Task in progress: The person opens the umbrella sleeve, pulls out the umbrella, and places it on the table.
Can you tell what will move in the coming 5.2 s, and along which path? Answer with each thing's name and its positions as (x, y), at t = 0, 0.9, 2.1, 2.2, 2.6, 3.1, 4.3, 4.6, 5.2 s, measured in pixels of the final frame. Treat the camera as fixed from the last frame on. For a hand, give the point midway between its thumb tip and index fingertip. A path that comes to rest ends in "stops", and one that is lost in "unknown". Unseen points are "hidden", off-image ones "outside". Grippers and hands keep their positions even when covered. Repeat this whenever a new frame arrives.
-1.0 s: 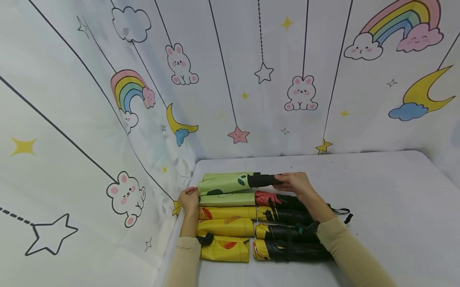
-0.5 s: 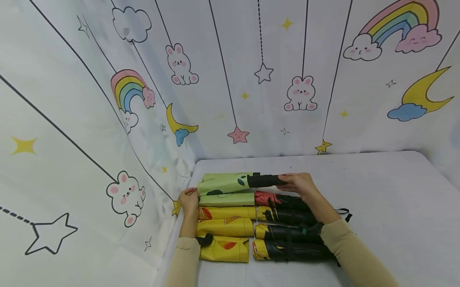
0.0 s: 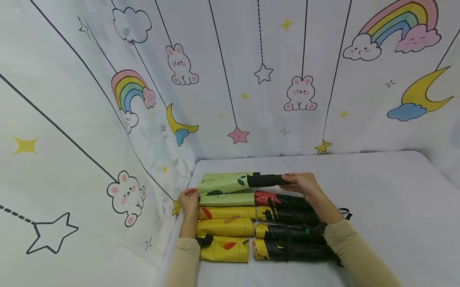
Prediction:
black folded umbrella with yellow tip: (268, 180) (272, 181) (279, 181) (280, 181) (282, 182) (284, 183) (289, 184) (290, 186) (291, 189)
right hand: (285, 176) (291, 177) (305, 178) (306, 178) (308, 179) (312, 180) (321, 182) (323, 185) (323, 188)

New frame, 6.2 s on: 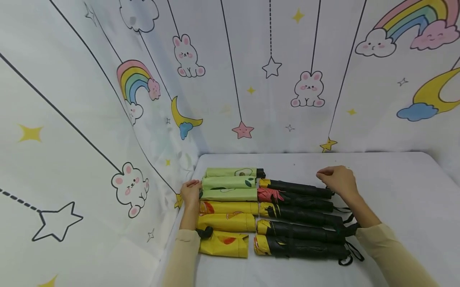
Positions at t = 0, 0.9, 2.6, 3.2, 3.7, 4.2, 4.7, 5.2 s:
right hand: (321, 174) (295, 170) (264, 172) (262, 170) (259, 165) (259, 163) (265, 161) (270, 161)

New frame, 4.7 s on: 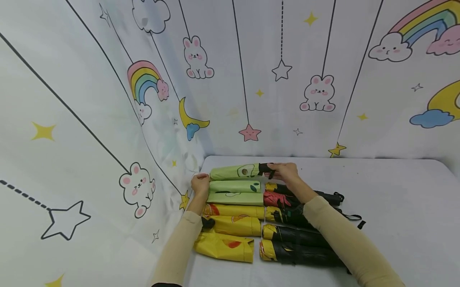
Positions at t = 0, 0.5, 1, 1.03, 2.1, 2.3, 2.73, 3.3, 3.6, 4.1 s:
black folded umbrella with yellow-red tip: (266, 168) (269, 169) (273, 169) (273, 169) (278, 171) (279, 172) (281, 172) (283, 172) (284, 172) (288, 172)
right hand: (272, 164) (277, 164) (284, 164) (285, 164) (293, 167) (295, 167) (299, 168) (303, 169) (307, 169) (312, 169)

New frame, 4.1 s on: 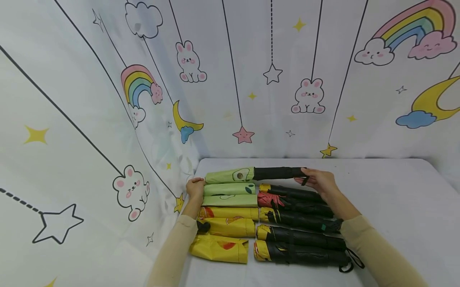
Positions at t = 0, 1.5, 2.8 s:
black folded umbrella with yellow-red tip: (281, 173) (289, 173) (296, 180)
right hand: (304, 169) (322, 171) (329, 177)

